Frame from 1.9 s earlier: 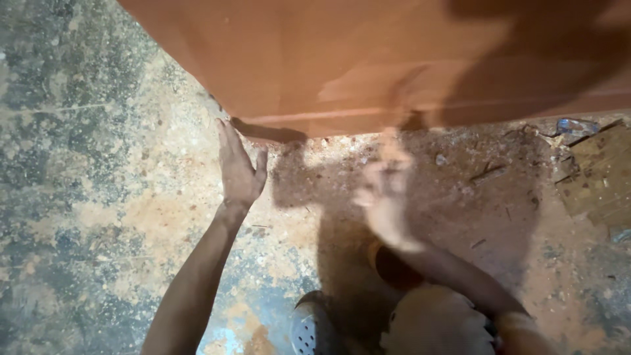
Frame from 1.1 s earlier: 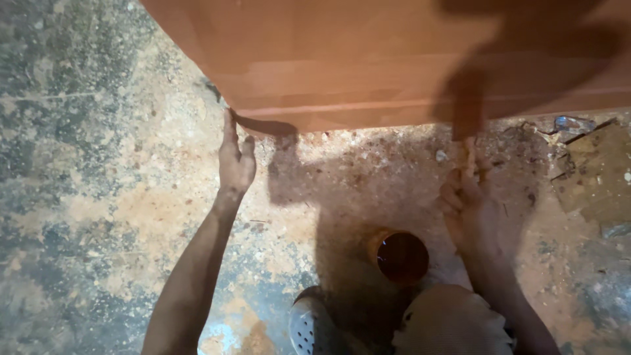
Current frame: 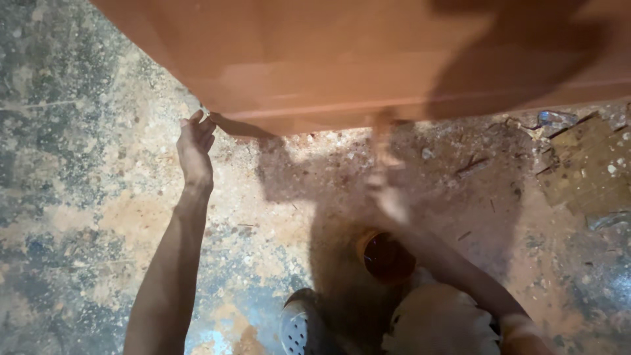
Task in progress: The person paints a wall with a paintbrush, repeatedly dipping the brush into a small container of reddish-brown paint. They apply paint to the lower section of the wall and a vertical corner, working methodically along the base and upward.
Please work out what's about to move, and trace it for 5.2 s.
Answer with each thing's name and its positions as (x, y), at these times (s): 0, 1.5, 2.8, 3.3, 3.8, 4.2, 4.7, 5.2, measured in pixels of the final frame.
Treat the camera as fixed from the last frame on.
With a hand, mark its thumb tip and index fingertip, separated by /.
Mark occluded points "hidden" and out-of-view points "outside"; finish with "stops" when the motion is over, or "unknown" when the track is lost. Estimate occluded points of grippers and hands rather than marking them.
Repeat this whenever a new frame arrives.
wide wooden-handled paintbrush: (382, 144) (257, 150) (528, 141) (408, 151) (503, 143) (434, 139) (483, 129) (610, 112)
left hand: (182, 121)/(201, 111) (201, 125)/(205, 114) (207, 120)/(175, 104) (211, 120)/(180, 105) (211, 121)/(184, 106) stops
right hand: (373, 179)/(375, 163) (276, 178)/(268, 166) (505, 170)/(502, 161) (430, 175)/(423, 178) (498, 166)/(487, 165) (441, 169)/(438, 164) (474, 161)/(480, 151) (590, 139)/(590, 132)

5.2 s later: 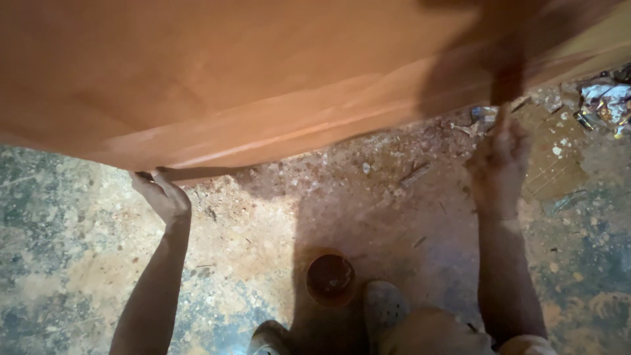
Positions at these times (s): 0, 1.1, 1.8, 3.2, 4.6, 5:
wide wooden-handled paintbrush: (505, 102) (522, 96) (372, 136) (113, 167) (241, 179) (228, 125)
left hand: (156, 171)/(135, 160) (161, 169)/(139, 158) (149, 167)/(147, 159) (134, 174)/(156, 156) (139, 177)/(147, 160) (142, 173)/(129, 159)
right hand: (495, 128)/(497, 122) (518, 121)/(511, 110) (351, 181)/(361, 161) (139, 194)/(131, 170) (251, 203)/(240, 185) (256, 192)/(245, 151)

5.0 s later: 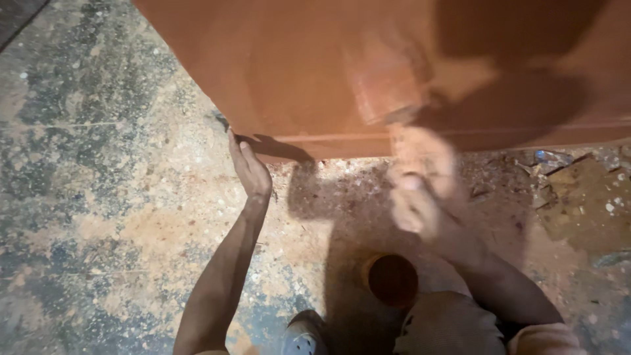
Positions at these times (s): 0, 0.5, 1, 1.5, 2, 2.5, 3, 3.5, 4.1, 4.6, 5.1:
wide wooden-handled paintbrush: (396, 116) (370, 183) (414, 148) (515, 138) (437, 179) (468, 163) (606, 141) (506, 189) (424, 164) (328, 184) (471, 169)
right hand: (403, 184)/(405, 144) (371, 208)/(368, 188) (411, 182)/(413, 159) (491, 202)/(506, 168) (433, 198)/(436, 191) (469, 190)/(472, 176) (587, 193)/(605, 166) (464, 204)/(468, 192) (426, 189)/(428, 177) (359, 209)/(359, 197) (445, 197)/(446, 187)

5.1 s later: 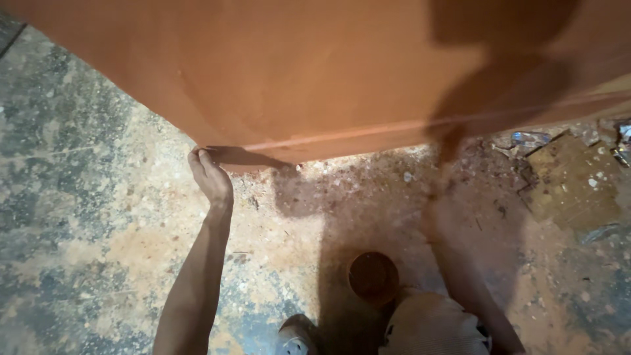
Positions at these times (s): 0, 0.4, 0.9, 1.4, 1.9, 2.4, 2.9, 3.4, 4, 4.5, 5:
wide wooden-handled paintbrush: (441, 163) (254, 183) (392, 176) (280, 189) (423, 194) (375, 278) (389, 233) (388, 233) (478, 258) outside hidden
small round paint container: (373, 277) (373, 277) (373, 277) (373, 277) (373, 277) (368, 279) (393, 233) (392, 235) (415, 211) stops
left hand: (201, 154)/(204, 146) (198, 153)/(209, 143) (196, 155)/(205, 146) (202, 157)/(211, 150) (279, 193)/(269, 183) (347, 271)/(352, 256) (369, 229)/(374, 212) (377, 225)/(383, 215) (379, 210)/(377, 202) (575, 164)/(557, 85) unknown
right hand: (417, 192)/(418, 182) (284, 207)/(282, 196) (387, 202)/(390, 194) (289, 207)/(288, 207) (449, 228)/(442, 213) (397, 290)/(388, 285) (385, 263)/(392, 240) (397, 239)/(400, 240) (518, 259)/(490, 249) outside unknown

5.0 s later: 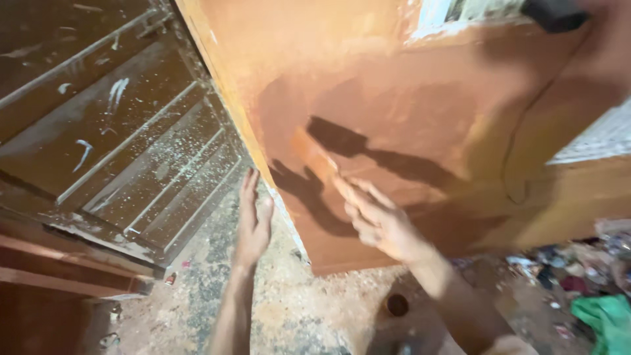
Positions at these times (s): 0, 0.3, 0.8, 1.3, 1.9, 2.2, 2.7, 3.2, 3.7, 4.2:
wide wooden-handled paintbrush: (330, 172) (462, 146) (278, 201) (358, 175) (271, 210) (232, 145) (255, 220) (238, 178) (306, 185) (328, 222)
left hand: (271, 199)/(257, 171) (254, 180)/(231, 154) (216, 184)/(220, 162) (213, 186)/(214, 161) (188, 204)/(204, 173) (184, 206)/(207, 175) (166, 213)/(192, 183) (180, 213)/(204, 185) (194, 210)/(216, 184) (209, 207)/(223, 182)
right hand: (368, 201)/(353, 182) (462, 168)/(457, 149) (299, 219)/(289, 204) (385, 216)/(378, 185) (288, 237)/(282, 216) (256, 215)/(250, 184) (269, 242)/(266, 222) (260, 223)/(253, 203) (322, 226)/(319, 200) (331, 248)/(336, 231)

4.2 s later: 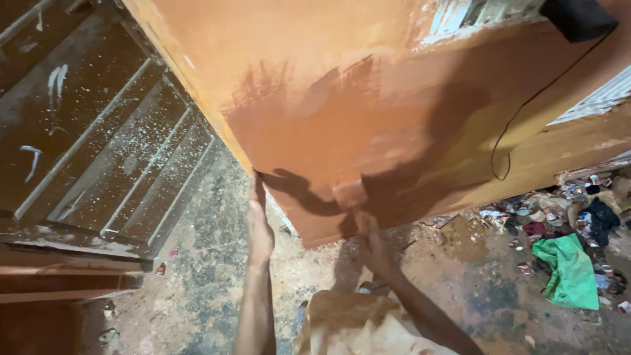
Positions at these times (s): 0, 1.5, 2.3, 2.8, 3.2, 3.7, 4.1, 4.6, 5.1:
wide wooden-handled paintbrush: (354, 204) (402, 163) (407, 177) (420, 143) (369, 206) (417, 139) (346, 227) (356, 136) (314, 234)
left hand: (251, 199)/(254, 173) (272, 198)/(261, 182) (271, 201)/(261, 185) (271, 201)/(261, 184) (265, 203)/(254, 186) (262, 201)/(252, 183) (265, 203)/(255, 183) (264, 205)/(258, 186) (256, 209)/(249, 191)
right hand: (360, 229)/(363, 212) (406, 190)/(408, 177) (412, 196)/(412, 189) (435, 187)/(432, 164) (377, 225)/(375, 211) (419, 193)/(425, 170) (353, 242)/(351, 227) (367, 196)/(370, 165) (323, 244)/(322, 229)

